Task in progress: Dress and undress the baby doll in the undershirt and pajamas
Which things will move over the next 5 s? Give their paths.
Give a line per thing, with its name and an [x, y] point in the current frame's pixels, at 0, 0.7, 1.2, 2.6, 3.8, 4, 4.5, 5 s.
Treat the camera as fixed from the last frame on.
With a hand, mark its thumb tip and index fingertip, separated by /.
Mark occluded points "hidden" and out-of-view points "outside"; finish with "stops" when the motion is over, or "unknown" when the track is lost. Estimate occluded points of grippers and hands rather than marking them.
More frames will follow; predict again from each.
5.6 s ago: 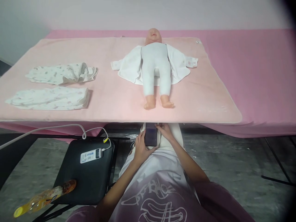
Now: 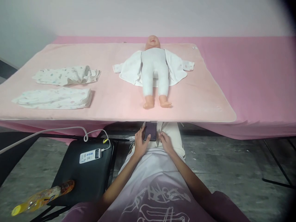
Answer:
left hand: [149, 135]/[145, 127] [145, 131]/[145, 128] [145, 131]/[145, 128] [145, 129]/[145, 126] [146, 130]/[146, 127] [148, 132]/[146, 127] [146, 130]/[146, 127] [146, 129]/[145, 127]
right hand: [159, 133]/[161, 140] [158, 131]/[159, 138] [159, 131]/[160, 137] [151, 132]/[156, 132] [157, 131]/[157, 133] [157, 130]/[157, 133] [154, 134]/[157, 132] [154, 129]/[157, 132]

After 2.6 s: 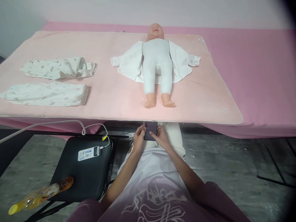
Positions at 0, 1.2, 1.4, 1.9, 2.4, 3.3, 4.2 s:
right hand: [151, 132]/[157, 131] [158, 130]/[158, 132] [157, 130]/[157, 132] [154, 134]/[157, 132] [155, 128]/[157, 132] [152, 130]/[157, 131] [151, 130]/[157, 132]

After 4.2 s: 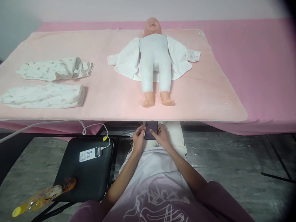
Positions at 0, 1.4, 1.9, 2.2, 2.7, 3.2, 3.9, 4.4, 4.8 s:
left hand: [146, 127]/[145, 125] [149, 134]/[146, 126] [147, 132]/[146, 126] [150, 135]/[146, 126] [147, 131]/[146, 126] stops
right hand: [151, 129]/[158, 131] [157, 130]/[158, 133] [157, 130]/[158, 134] [158, 130]/[158, 134] [156, 126]/[158, 131] [157, 126]/[159, 131] [157, 129]/[158, 132] [156, 126]/[160, 132] [157, 126]/[160, 132]

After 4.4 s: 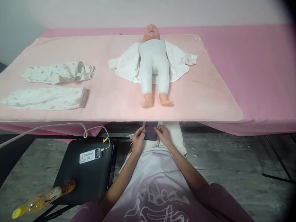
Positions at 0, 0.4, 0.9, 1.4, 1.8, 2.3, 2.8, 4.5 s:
left hand: [146, 129]/[146, 127] [146, 130]/[146, 127] [150, 129]/[145, 127] [148, 129]/[145, 127] [147, 129]/[145, 127] [148, 129]/[146, 126] [148, 128]/[146, 126] [147, 122]/[146, 124]
right hand: [155, 127]/[159, 133] [156, 126]/[159, 133] [157, 126]/[159, 133] [157, 128]/[158, 133] [155, 136]/[157, 134] [157, 127]/[158, 132] stops

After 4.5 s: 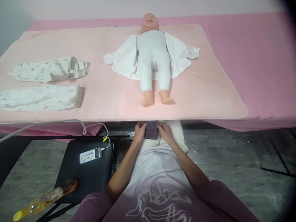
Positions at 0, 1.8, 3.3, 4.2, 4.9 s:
right hand: [157, 124]/[159, 129] [151, 140]/[157, 136] [150, 141]/[157, 134] [156, 135]/[157, 136] [153, 130]/[158, 135]

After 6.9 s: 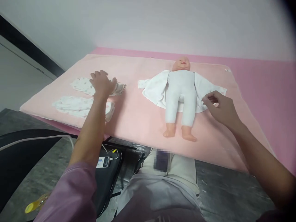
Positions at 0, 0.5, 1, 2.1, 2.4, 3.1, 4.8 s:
baby doll: [181, 91] [181, 91] [181, 91] [190, 92] [185, 91] [181, 90] [177, 87]
right hand: [203, 99]/[204, 102] [177, 167]/[185, 172] [177, 177]/[179, 181] [181, 69]/[184, 60] [174, 75]/[175, 67] [197, 79]/[197, 81] [203, 87]/[209, 79]

